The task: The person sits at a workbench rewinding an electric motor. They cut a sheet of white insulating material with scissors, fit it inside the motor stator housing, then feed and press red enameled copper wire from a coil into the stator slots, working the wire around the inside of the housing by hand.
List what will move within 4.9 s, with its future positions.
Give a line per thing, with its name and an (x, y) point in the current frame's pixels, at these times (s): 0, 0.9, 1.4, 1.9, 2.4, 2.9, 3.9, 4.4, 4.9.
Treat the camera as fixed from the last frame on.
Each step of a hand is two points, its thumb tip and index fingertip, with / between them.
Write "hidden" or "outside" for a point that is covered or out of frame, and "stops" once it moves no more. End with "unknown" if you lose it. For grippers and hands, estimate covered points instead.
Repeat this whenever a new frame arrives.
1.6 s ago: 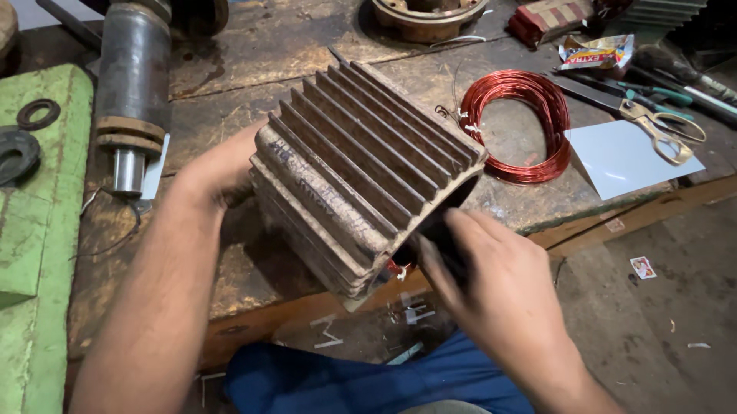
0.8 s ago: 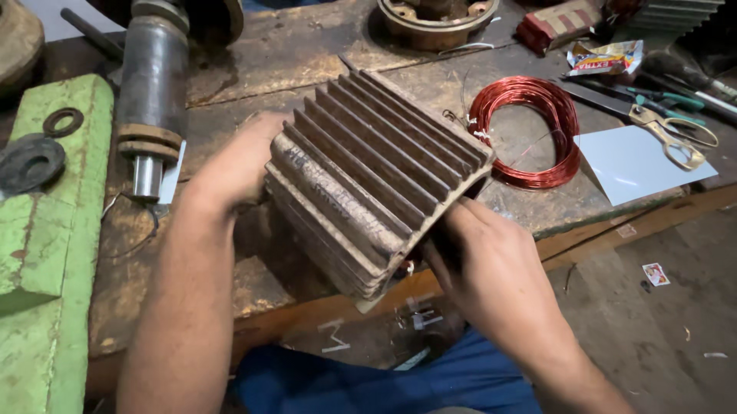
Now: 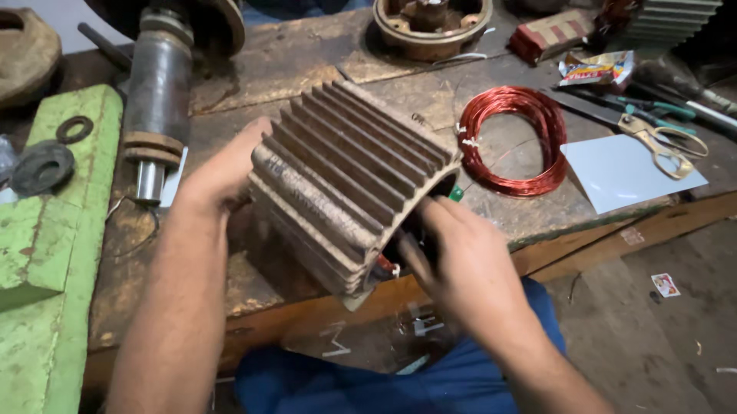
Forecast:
left hand: (295, 148)/(306, 150) (300, 154)/(314, 145) (299, 167)/(312, 158) (299, 164)/(310, 155) (296, 178)/(309, 151) (290, 186)/(304, 176) (230, 189)/(229, 185) (364, 265)/(363, 243) (398, 290)/(380, 245)
right hand: (403, 240)/(411, 210) (430, 275)/(417, 239) (428, 259)/(409, 233) (424, 272)/(414, 234) (428, 258)/(410, 234) (424, 246)/(425, 232) (436, 268)/(438, 236) (407, 273)/(406, 246) (414, 266)/(413, 231)

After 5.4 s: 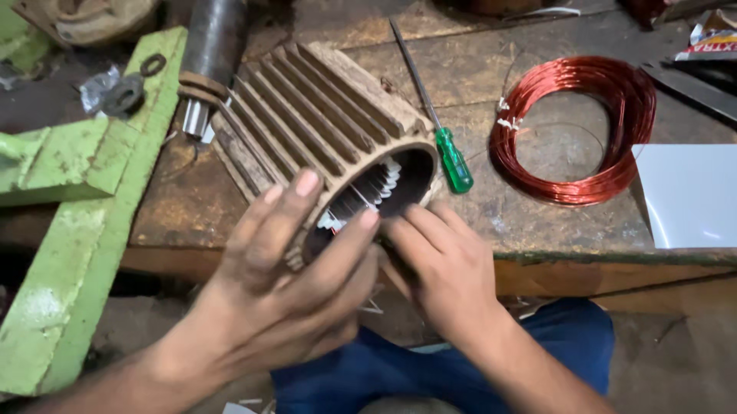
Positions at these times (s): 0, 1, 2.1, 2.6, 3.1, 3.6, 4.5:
finned metal motor stator housing: (326, 147) (276, 110) (300, 141) (297, 140) (293, 142) (321, 138) (296, 132)
left hand: (365, 273)/(368, 222) (335, 190)/(226, 125) (354, 242)/(346, 214) (348, 215)/(318, 204) (348, 226)/(328, 212) (361, 259)/(358, 230) (235, 192)/(248, 153)
right hand: (378, 259)/(385, 227) (321, 130)/(344, 30) (373, 225)/(356, 195) (384, 228)/(360, 197) (359, 236)/(346, 205) (388, 212)/(410, 165) (374, 279)/(421, 174)

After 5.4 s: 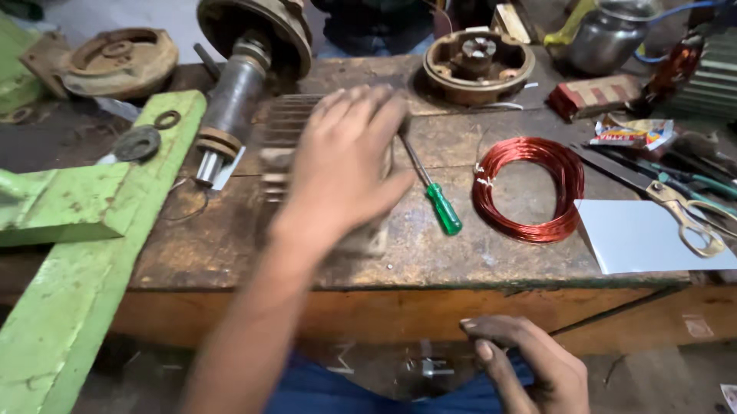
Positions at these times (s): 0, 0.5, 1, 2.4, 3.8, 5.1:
finned metal motor stator housing: (325, 173) (353, 191) (352, 199) (355, 187) (380, 156) (308, 235)
left hand: (413, 162)/(394, 107) (377, 277)/(374, 258) (362, 300)/(362, 290) (340, 263)/(299, 209) (399, 168)/(399, 125) (189, 234)/(227, 213)
right hand: (481, 341)/(477, 325) (388, 305)/(390, 259) (368, 300)/(376, 271) (390, 267)/(395, 252) (425, 293)/(431, 263) (451, 315)/(445, 292)

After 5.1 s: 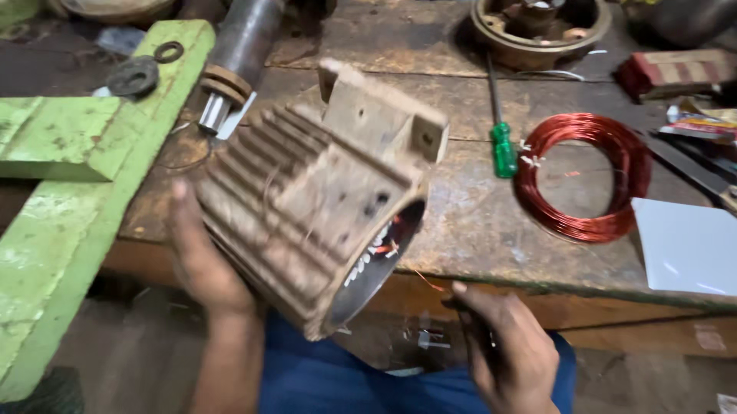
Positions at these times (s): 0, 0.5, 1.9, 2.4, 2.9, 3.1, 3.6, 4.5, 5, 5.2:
finned metal motor stator housing: (317, 201) (345, 159) stops
red copper wire coil: (582, 176) (582, 176) (577, 182) outside outside outside (523, 406) (431, 402) (409, 355) (410, 358)
left hand: (179, 189)/(226, 168) (239, 147)/(255, 140) (485, 334)/(517, 305) outside (546, 411)/outside outside (524, 372)/(510, 380) (388, 385)/(422, 368) (383, 367)/(409, 368) (391, 386)/(422, 381)
right hand: (466, 311)/(463, 287) (454, 362)/(445, 321) (595, 171)/(579, 178) outside (577, 410)/outside (562, 413)/(555, 409) (539, 378)/(532, 372) outside (414, 388)/(412, 324) (425, 365)/(440, 319)

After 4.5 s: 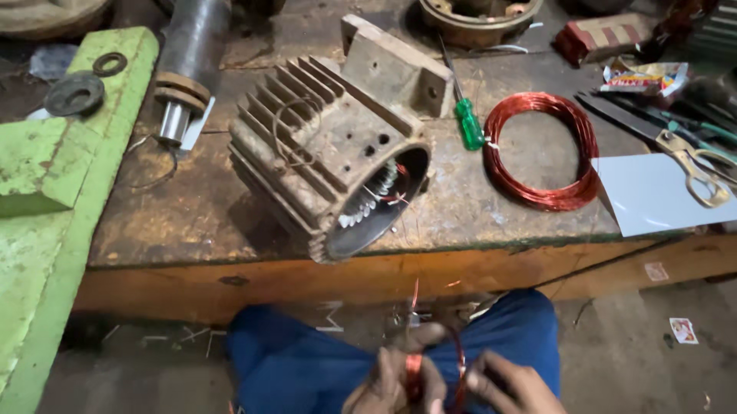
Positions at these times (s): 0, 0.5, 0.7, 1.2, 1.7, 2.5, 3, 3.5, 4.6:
finned metal motor stator housing: (334, 144) (334, 144) (334, 144) (334, 144) (334, 144) (334, 144) (334, 144) (334, 144) (366, 164)
red copper wire coil: (435, 370) (415, 324) (416, 328) (426, 329) (432, 332) (431, 313) (434, 282) (435, 283) (417, 195)
left hand: (395, 360)/(422, 339) (391, 342)/(414, 338) (403, 356)/(430, 346) (416, 348)/(426, 289) (392, 355)/(436, 281) (393, 325)/(408, 335) (403, 283)/(415, 280) (421, 304)/(455, 252) (302, 123)/(318, 130)
right hand: (479, 380)/(482, 379) (423, 354)/(413, 295) (428, 333)/(436, 287) (457, 325)/(449, 284) (469, 343)/(469, 290) (409, 334)/(455, 279) (415, 322)/(424, 288) (437, 322)/(456, 318) (386, 225)/(422, 240)

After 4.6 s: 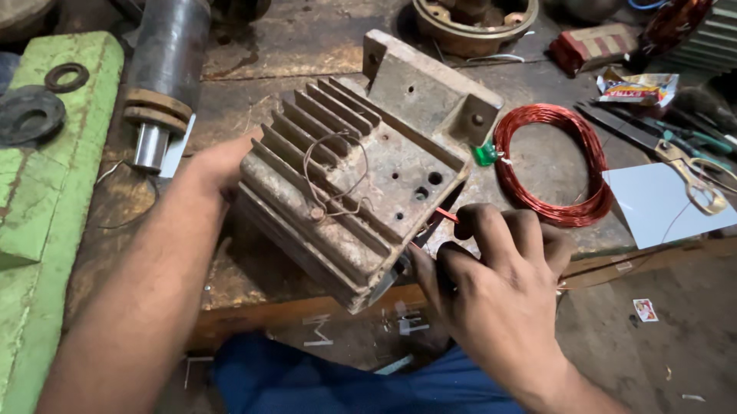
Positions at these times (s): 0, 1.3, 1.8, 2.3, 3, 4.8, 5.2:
finned metal motor stator housing: (363, 178) (365, 188) (367, 182) (362, 177) (349, 167) (319, 183) (319, 183)
red copper wire coil: (443, 221) (445, 229) (448, 234) (445, 225) (434, 224) (401, 221) (401, 221)
left hand: (295, 138)/(311, 144) (295, 138)/(315, 160) (293, 130)/(317, 156) (275, 120)/(303, 150) (278, 142)/(284, 131) (435, 319)/(437, 247) (634, 260)/(627, 211)
right hand: (413, 256)/(452, 270) (408, 278)/(419, 240) (424, 275)/(430, 251) (404, 265)/(426, 240) (458, 280)/(435, 242) (673, 289)/(683, 285) (685, 240)/(704, 223)

